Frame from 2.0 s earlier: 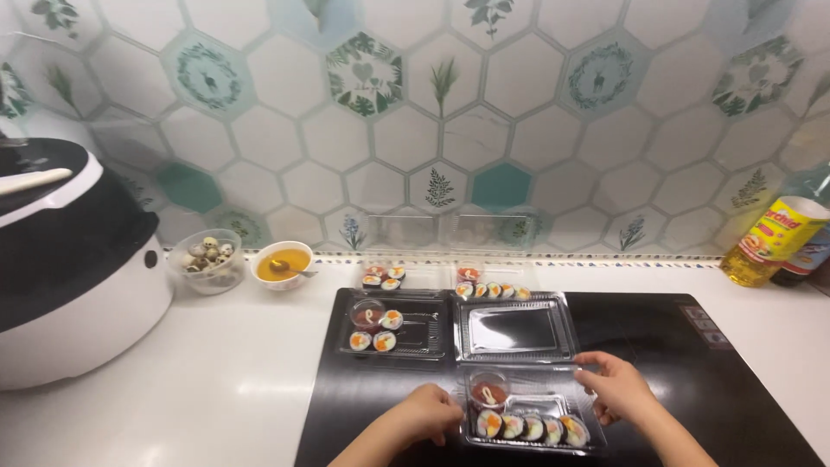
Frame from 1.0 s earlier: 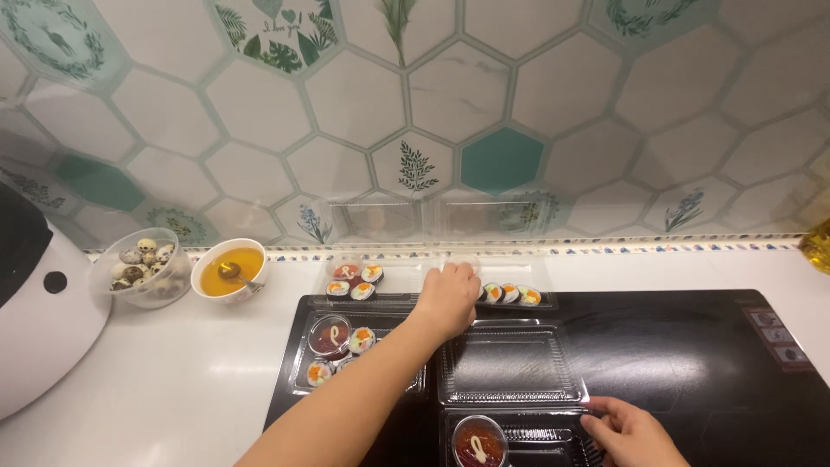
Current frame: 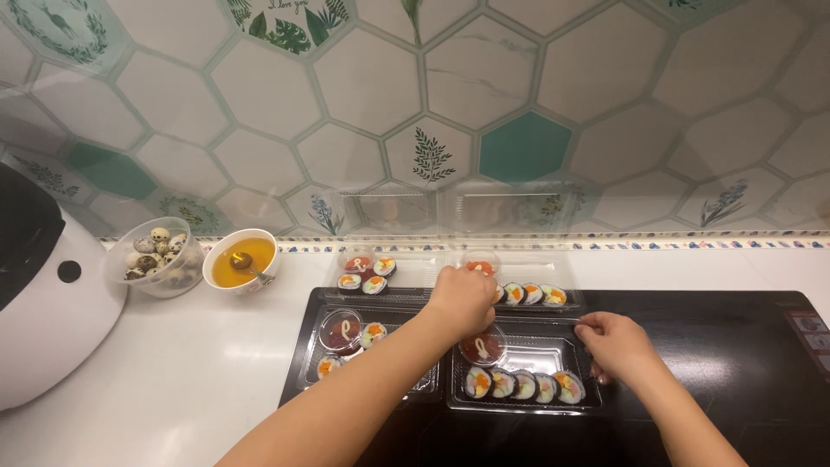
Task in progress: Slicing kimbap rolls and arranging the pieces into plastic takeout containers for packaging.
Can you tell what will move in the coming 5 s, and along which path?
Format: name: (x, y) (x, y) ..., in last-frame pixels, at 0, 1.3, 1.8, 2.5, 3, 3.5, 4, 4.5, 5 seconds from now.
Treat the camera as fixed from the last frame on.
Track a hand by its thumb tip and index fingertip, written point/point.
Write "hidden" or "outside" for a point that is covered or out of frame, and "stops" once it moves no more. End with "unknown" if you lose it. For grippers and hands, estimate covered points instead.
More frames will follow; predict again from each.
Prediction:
left hand: (483, 307)/(478, 297) (94, 432)/(95, 441) unknown
right hand: (582, 331)/(580, 327) (203, 379)/(233, 404) unknown

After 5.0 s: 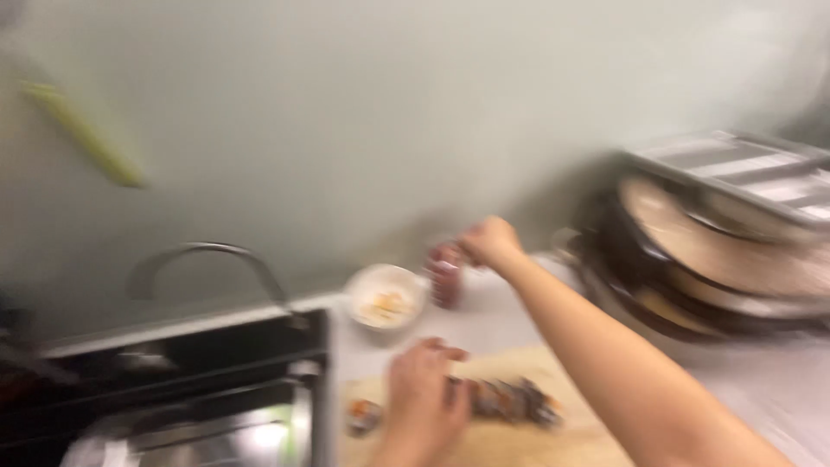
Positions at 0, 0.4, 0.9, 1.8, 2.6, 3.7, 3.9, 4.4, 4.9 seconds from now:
small cup of red sauce: (446, 257) (665, 397) (691, 444) (659, 433) stops
kimbap slice: (547, 411) (547, 411) (547, 411) (505, 397) (533, 405) (664, 450) (667, 452) (666, 451) (653, 450)
left hand: (465, 385)/(463, 358) (595, 452)/(605, 429) outside (498, 426)/(492, 409) (515, 422)/(509, 420) (632, 451)/(622, 398) (638, 453)/(628, 406) (642, 466)/(654, 418) outside/(659, 434)
right hand: (468, 245)/(469, 254) (692, 382)/(686, 389) (727, 446)/(733, 435) (514, 391)/(512, 363) (542, 424)/(539, 397) outside/(662, 466) outside outside outside

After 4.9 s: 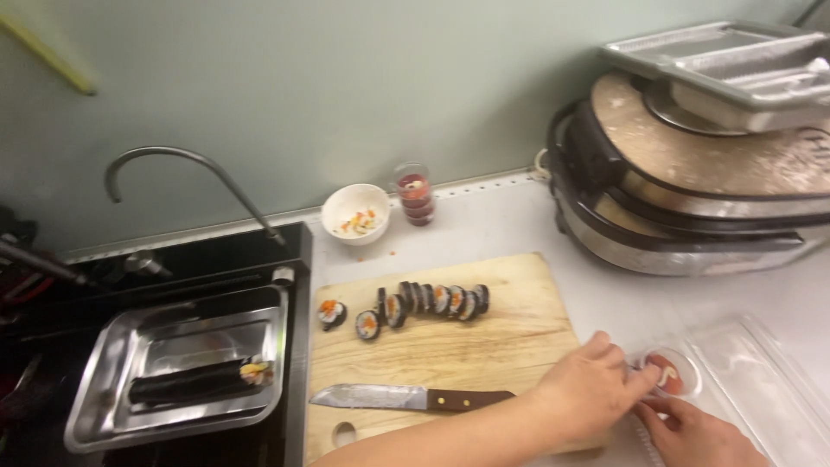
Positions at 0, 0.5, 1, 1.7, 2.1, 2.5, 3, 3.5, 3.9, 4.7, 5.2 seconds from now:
kimbap slice: (634, 381) (622, 379) (610, 378) (610, 378) (610, 378) (639, 375) (632, 374) hidden hidden hidden (635, 375)
kimbap slice: (394, 310) (398, 314) (403, 318) (462, 349) (620, 396) (684, 416) (679, 406) (686, 409) stops
kimbap slice: (406, 297) (406, 297) (406, 297) (406, 297) (406, 297) (406, 297) (406, 297) (406, 297) (402, 304) (553, 352) (661, 413)
left hand: (613, 409)/(643, 366) (420, 296)/(422, 298) (338, 301)/(323, 313) (389, 317)/(380, 316) (560, 365)/(570, 333) (623, 394)/(647, 343) (624, 396)/(646, 341) (428, 352)/(440, 334) (368, 403)/(369, 366) (452, 378)/(457, 355) (614, 385)/(624, 364)
right hand: (642, 411)/(656, 414) (559, 342)/(553, 323) (392, 344)/(385, 301) (441, 368)/(452, 335) (601, 412)/(633, 382) (687, 435)/(716, 408) (679, 422)/(709, 382) (510, 356)/(529, 315) (392, 317)/(367, 283) (528, 369)/(564, 302) (643, 426)/(705, 381)

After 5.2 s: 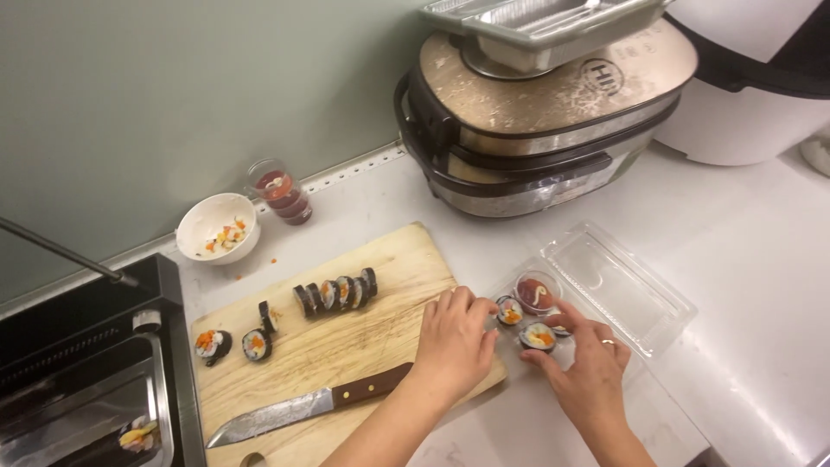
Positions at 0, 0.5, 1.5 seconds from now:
left hand: (489, 333)/(493, 311) (482, 314)/(479, 293) (470, 306)/(471, 275)
right hand: (519, 358)/(556, 303) (547, 375)/(574, 338) (538, 370)/(561, 352)

